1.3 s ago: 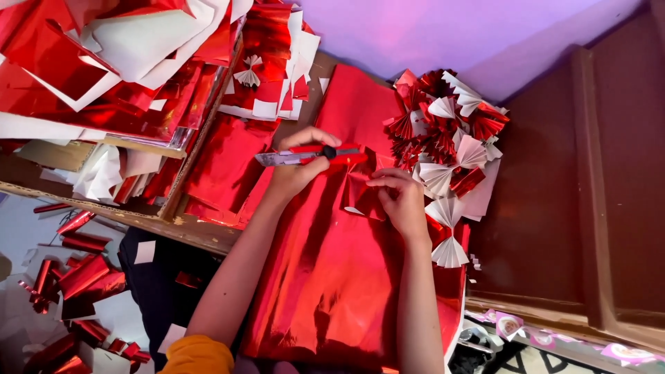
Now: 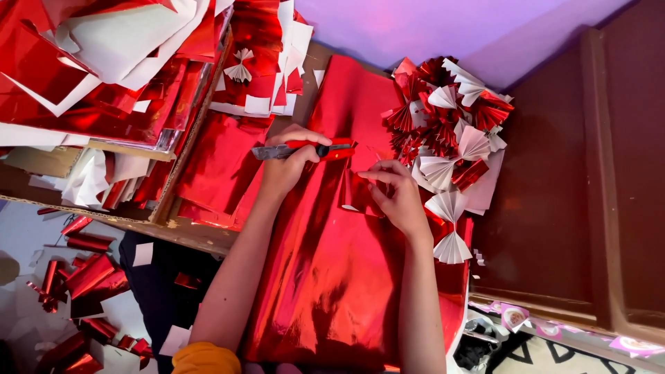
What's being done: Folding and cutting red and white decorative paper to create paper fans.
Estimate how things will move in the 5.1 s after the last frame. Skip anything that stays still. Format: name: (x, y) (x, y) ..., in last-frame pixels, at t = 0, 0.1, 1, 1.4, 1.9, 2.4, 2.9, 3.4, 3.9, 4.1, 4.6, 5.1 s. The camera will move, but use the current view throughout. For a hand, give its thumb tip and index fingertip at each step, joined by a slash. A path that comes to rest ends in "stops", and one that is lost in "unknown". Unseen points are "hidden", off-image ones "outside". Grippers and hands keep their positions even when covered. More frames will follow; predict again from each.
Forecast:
red utility knife: (306, 150) (303, 151) (301, 150) (303, 143) (301, 153) (296, 154) (294, 158) (294, 168) (291, 169) (291, 164) (292, 154) (296, 140)
left hand: (318, 158)/(328, 145) (315, 160)/(326, 147) (313, 157)/(325, 143) (316, 150)/(326, 135) (311, 163)/(325, 152) (304, 163)/(316, 152) (302, 167)/(314, 155) (302, 178)/(314, 168) (298, 180)/(310, 168) (299, 174)/(310, 161) (300, 164)/(309, 150) (305, 148)/(314, 135)
right hand: (371, 189)/(359, 175) (372, 188)/(359, 175) (370, 189)/(359, 175) (371, 189)/(359, 175) (370, 189)/(359, 175) (369, 189)/(358, 175) (360, 193)/(360, 176) (360, 194)/(360, 175) (358, 193)/(359, 176) stops

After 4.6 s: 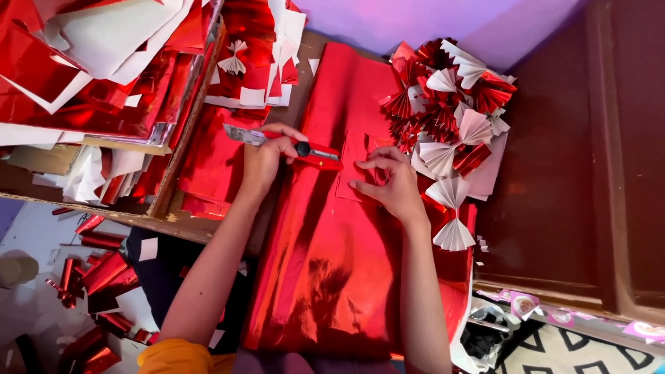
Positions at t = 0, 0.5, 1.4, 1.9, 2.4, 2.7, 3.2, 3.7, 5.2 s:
red utility knife: (287, 145) (291, 130) (282, 93) (267, 124) (297, 196) (298, 185) (305, 180) (301, 176) (316, 185)
small red foil paper piece: (359, 168) (359, 168) (355, 166) (345, 174) (343, 175) (344, 173) (344, 170) (345, 169) (349, 168)
left hand: (296, 154)/(304, 140) (300, 139)/(309, 124) (304, 105)/(300, 77) (277, 151)/(265, 131) (290, 210)/(301, 194) (291, 197)/(301, 181) (300, 185)/(300, 180) (295, 181)/(297, 180) (311, 191)/(309, 186)
right hand: (355, 186)/(357, 165) (354, 186)/(357, 165) (362, 199)/(358, 163) (348, 177)/(351, 177) (362, 162)/(364, 182) (367, 156)/(366, 190) (342, 190)/(357, 160) (344, 191)/(355, 158) (337, 191)/(341, 153)

